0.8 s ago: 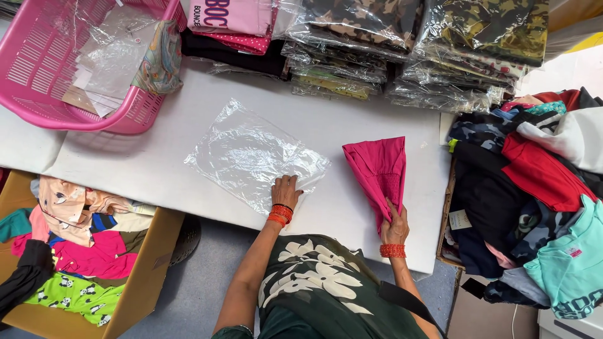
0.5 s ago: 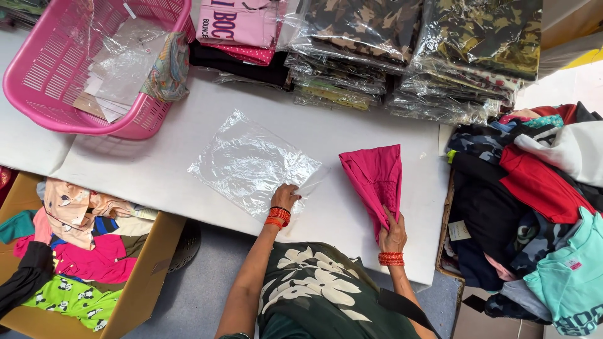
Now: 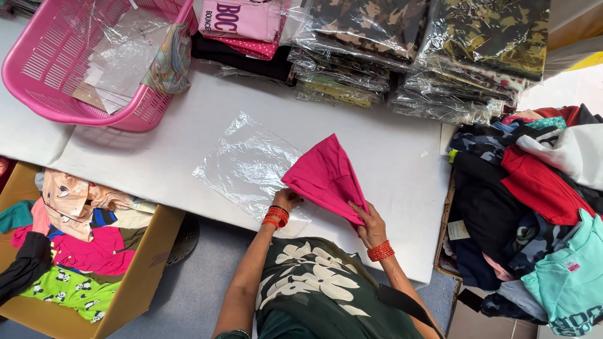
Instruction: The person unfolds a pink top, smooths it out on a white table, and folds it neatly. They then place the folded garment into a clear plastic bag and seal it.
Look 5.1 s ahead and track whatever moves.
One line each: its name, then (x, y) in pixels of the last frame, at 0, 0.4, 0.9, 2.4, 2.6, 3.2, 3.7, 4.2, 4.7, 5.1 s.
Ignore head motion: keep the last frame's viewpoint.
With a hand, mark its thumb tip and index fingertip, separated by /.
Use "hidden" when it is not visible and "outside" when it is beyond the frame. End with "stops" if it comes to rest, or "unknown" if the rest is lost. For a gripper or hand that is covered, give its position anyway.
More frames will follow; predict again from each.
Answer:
folded pink top: (327, 180) (326, 189) (326, 201) (328, 185) (320, 187) (292, 167) (292, 169) (296, 168) stops
clear plastic bag: (253, 169) (245, 162) (259, 154) (283, 137) (283, 154) (303, 174) (300, 175) (303, 172) stops
left hand: (300, 200)/(299, 195) (286, 174)/(289, 171) (308, 178)/(312, 169) (325, 191)/(334, 178) (327, 194)/(335, 179) (347, 214)/(352, 197) (336, 216)/(342, 202) (327, 228)/(333, 215) (306, 219)/(302, 219) (305, 221)/(303, 224)
right hand: (360, 220)/(351, 200) (363, 229)/(350, 209) (368, 233)/(353, 215) (355, 227)/(347, 209) (353, 226)/(345, 207) (324, 206)/(326, 192) (322, 184)/(325, 165) (297, 215)/(296, 193) (341, 212)/(339, 195) (361, 177)/(365, 172)

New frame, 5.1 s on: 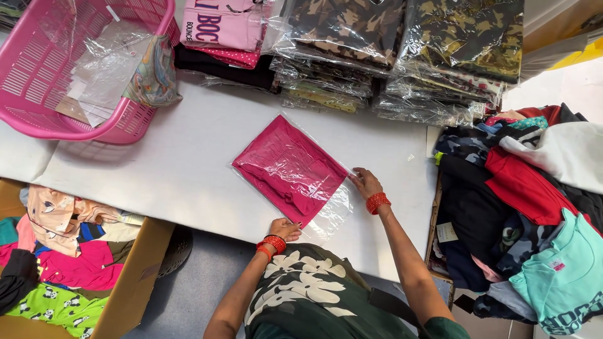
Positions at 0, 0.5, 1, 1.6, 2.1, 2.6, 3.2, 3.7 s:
folded pink top: (291, 170) (308, 161) (310, 162) (305, 157) (295, 166) (293, 171) (306, 204) (305, 200)
clear plastic bag: (297, 176) (309, 169) (311, 164) (305, 159) (295, 168) (292, 172) (306, 205) (305, 202)
left hand: (299, 222)/(297, 226) (280, 208)/(273, 198) (280, 211)/(270, 185) (259, 187)/(256, 181) (242, 193)/(229, 185) (281, 204)/(275, 203) (266, 211)/(269, 211) (257, 197)/(263, 198)
right hand: (352, 176)/(357, 171) (350, 205)/(353, 202) (358, 202)/(361, 187) (347, 200)/(347, 196) (328, 209)/(325, 199) (330, 144)/(338, 130) (349, 207)/(353, 208) (344, 215)/(355, 194)

